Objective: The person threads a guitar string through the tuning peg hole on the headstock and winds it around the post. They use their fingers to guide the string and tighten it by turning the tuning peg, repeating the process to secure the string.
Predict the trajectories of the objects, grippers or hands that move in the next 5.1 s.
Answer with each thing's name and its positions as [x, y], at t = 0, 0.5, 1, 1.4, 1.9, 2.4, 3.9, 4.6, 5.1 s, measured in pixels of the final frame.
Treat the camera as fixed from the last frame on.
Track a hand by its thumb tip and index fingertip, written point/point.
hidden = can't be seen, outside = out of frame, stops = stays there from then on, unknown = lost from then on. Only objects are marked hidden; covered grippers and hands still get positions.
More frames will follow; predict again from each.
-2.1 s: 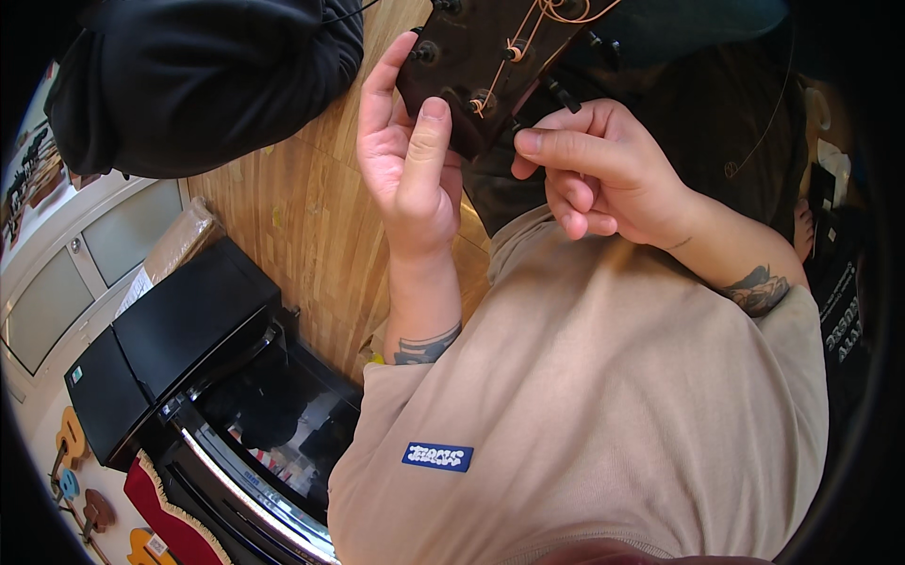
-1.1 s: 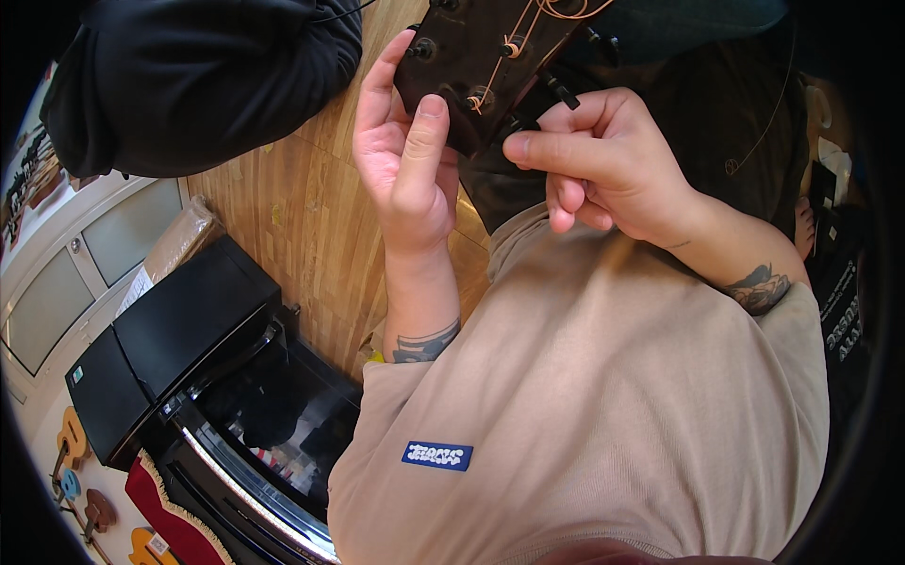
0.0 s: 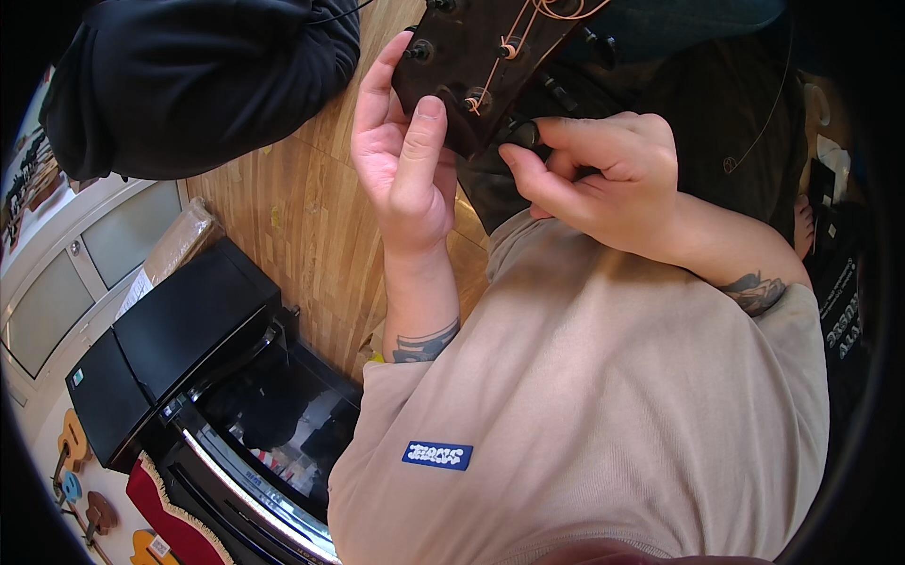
right hand: [517, 157]/[539, 156] [519, 145]/[532, 134] [525, 145]/[531, 131] [534, 147]/[530, 122] [545, 158]/[532, 117] [536, 158]/[532, 119] [511, 156]/[540, 183] [527, 147]/[520, 119] [527, 151]/[519, 122]

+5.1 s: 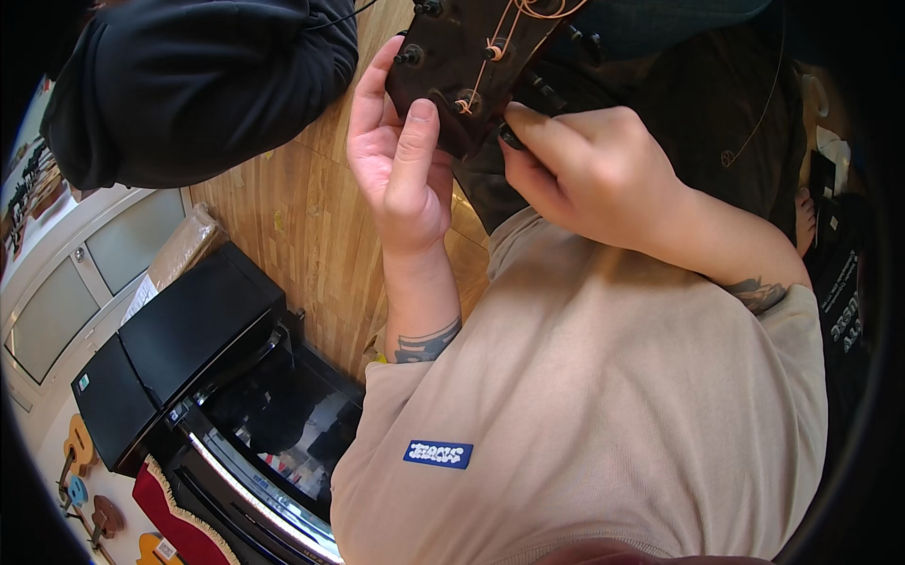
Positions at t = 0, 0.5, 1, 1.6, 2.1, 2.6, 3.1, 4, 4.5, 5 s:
acoustic guitar: [464, 62] [466, 62] [507, 3] [503, 9] [479, 45] [477, 46] [480, 45] [489, 38] stops
black tuning peg: [509, 136] [509, 124] [507, 124] [508, 126] [514, 137] [508, 134] [511, 130] [528, 134] stops
bronze guitar string: [482, 69] [482, 69] [507, 8] [504, 24] [504, 24] [493, 54] [493, 55] [507, 59] [505, 61] [492, 60]
left hand: [427, 105]/[400, 38] [416, 95]/[378, 45] [470, 26]/outside [443, 37]/[444, 9] [415, 117]/[400, 89] [463, 120]/[455, 99] [473, 117]/[456, 101] [487, 120]/[452, 91] [484, 120]/[452, 91] [502, 139]/[449, 89]
right hand: [521, 152]/[513, 123] [504, 124]/[531, 191] [500, 129]/[530, 189] [496, 135]/[531, 192] [504, 158]/[533, 169] [504, 159]/[518, 171] [509, 135]/[530, 188] [528, 149]/[521, 149] [506, 156]/[556, 184] [526, 140]/[529, 173]

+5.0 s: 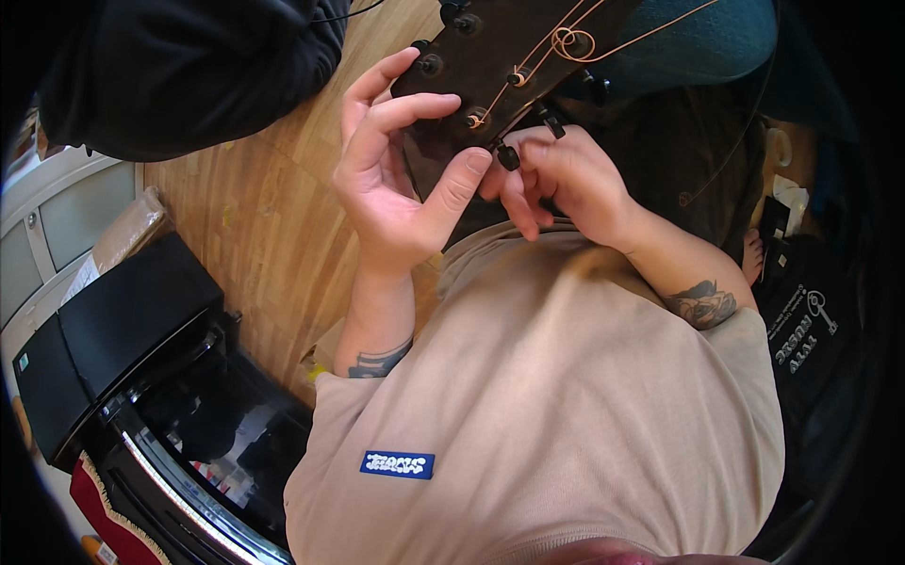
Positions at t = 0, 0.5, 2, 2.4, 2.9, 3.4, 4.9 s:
left hand: [489, 154]/[449, 98] [487, 146]/[419, 89] [394, 50]/[414, 26] [392, 60]/[393, 48] [398, 66]/[391, 19] [438, 118]/[400, 29] [460, 131]/[448, 108]
right hand: [509, 158]/[505, 190] [502, 152]/[504, 184] [496, 157]/[487, 190] [491, 175]/[494, 167] [496, 181]/[485, 171] [490, 173]/[485, 190] [506, 136]/[469, 181]

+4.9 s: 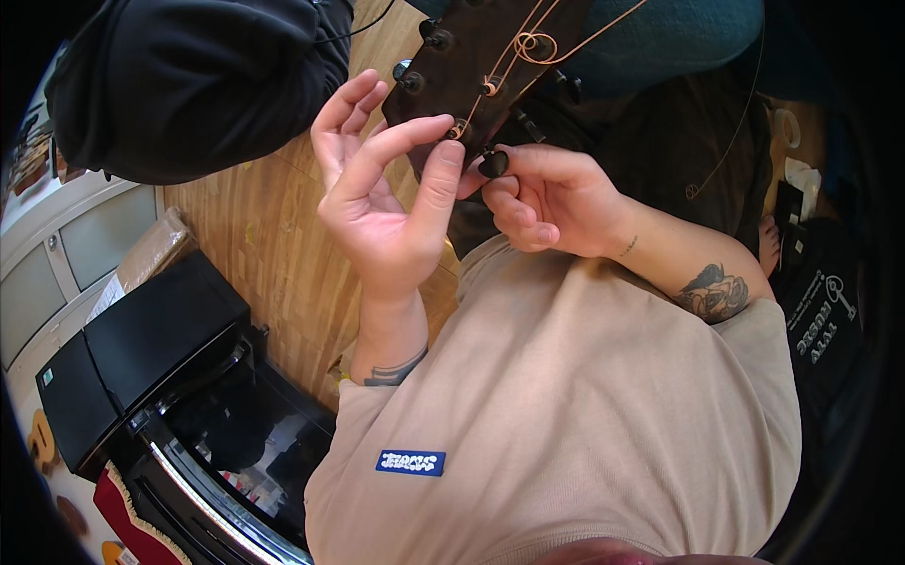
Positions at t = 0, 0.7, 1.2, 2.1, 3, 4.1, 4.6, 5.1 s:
acoustic guitar: [474, 68] [494, 53] [512, 47] [515, 48] stops
black tuning peg: [493, 164] [501, 168] [506, 171] [509, 166] hidden [505, 166] [509, 175] [505, 169]
bronze guitar string: [484, 89] [506, 61] [519, 65] stops
left hand: [459, 146]/[444, 126] [472, 109]/[466, 90] [465, 116]/[446, 95] [470, 128]/[470, 97] [481, 113]/[474, 103] [436, 137]/[459, 109] [465, 160]/[465, 129] [478, 141]/[463, 132]
right hand: [505, 146]/[473, 192] [499, 155]/[507, 183] [497, 184]/[499, 178] [492, 178]/[526, 186] [495, 166]/[518, 184] [496, 174]/[526, 196] [517, 145]/[508, 204] [503, 165]/[526, 196]

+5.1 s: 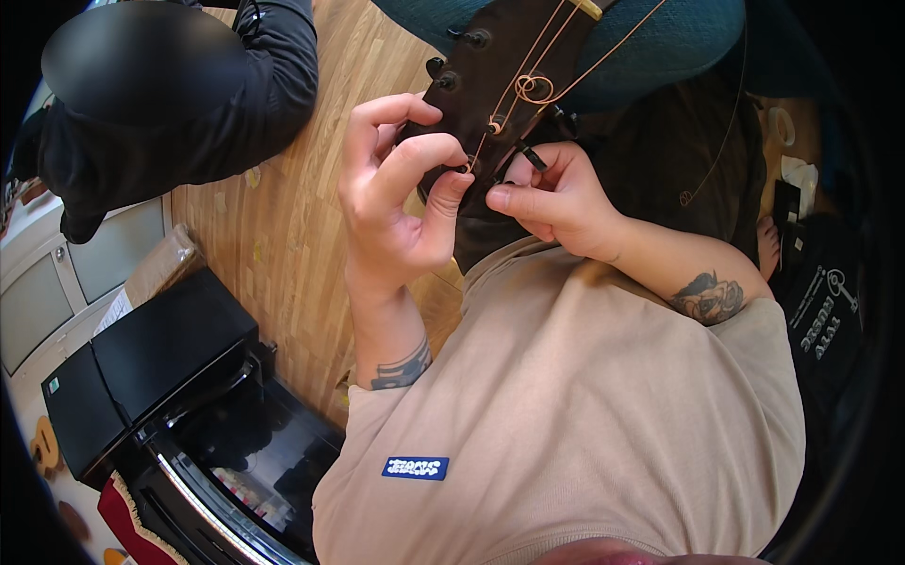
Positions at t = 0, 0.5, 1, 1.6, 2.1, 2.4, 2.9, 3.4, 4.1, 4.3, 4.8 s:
acoustic guitar: [506, 73] [508, 72] [510, 77] [506, 74] [506, 74] [507, 75] [507, 75] [514, 80] [540, 59] [536, 43] [559, 16]
black tuning peg: [499, 185] [500, 190] [502, 197] [501, 188] [500, 192] [498, 196] [499, 189] [511, 201] [517, 181] [519, 176] [510, 166]
bronze guitar string: [508, 92] [509, 91] [511, 95] [507, 92] [508, 93] [508, 94] [508, 94] [515, 100] [545, 72] [540, 53] [562, 23]
left hand: [472, 160]/[457, 152] [466, 171]/[455, 150] [462, 177]/[457, 153] [464, 174]/[452, 154] [463, 172]/[451, 152] [463, 171]/[451, 154] [456, 178]/[452, 157] [467, 186]/[455, 164] [494, 165]/[458, 161] [491, 149]/[454, 153] [486, 149]/[454, 157]
right hand: [498, 182]/[521, 210] [488, 210]/[488, 206] [496, 204]/[501, 188] [497, 202]/[490, 212] [487, 213]/[501, 206] [502, 186]/[494, 208] [488, 202]/[510, 206] [519, 175]/[492, 241] [512, 184]/[520, 202] [537, 148]/[513, 194] [511, 168]/[521, 186]

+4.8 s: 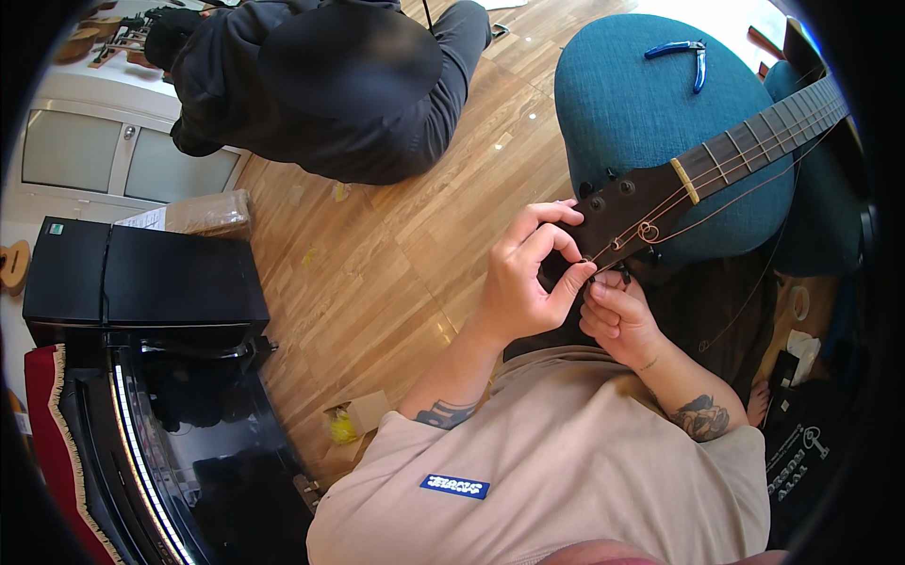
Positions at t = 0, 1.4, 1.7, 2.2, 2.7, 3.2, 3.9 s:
acoustic guitar: [672, 191] [682, 185] [654, 199] [676, 185] [631, 201] [633, 215] [658, 200]
bronze guitar string: [672, 196] [674, 192] [649, 208] [670, 195] [635, 208] [640, 221] [662, 202]
left hand: [591, 263]/[568, 260] [577, 263]/[566, 262] [576, 267]/[565, 268] [571, 274]/[565, 271] [573, 265]/[568, 256] [575, 268]/[571, 257] [574, 272]/[571, 268]
right hand: [595, 284]/[595, 299] [596, 278]/[594, 304] [589, 287]/[581, 304] [600, 280]/[587, 310] [584, 283]/[585, 309] [586, 295]/[575, 305] [593, 290]/[585, 313]

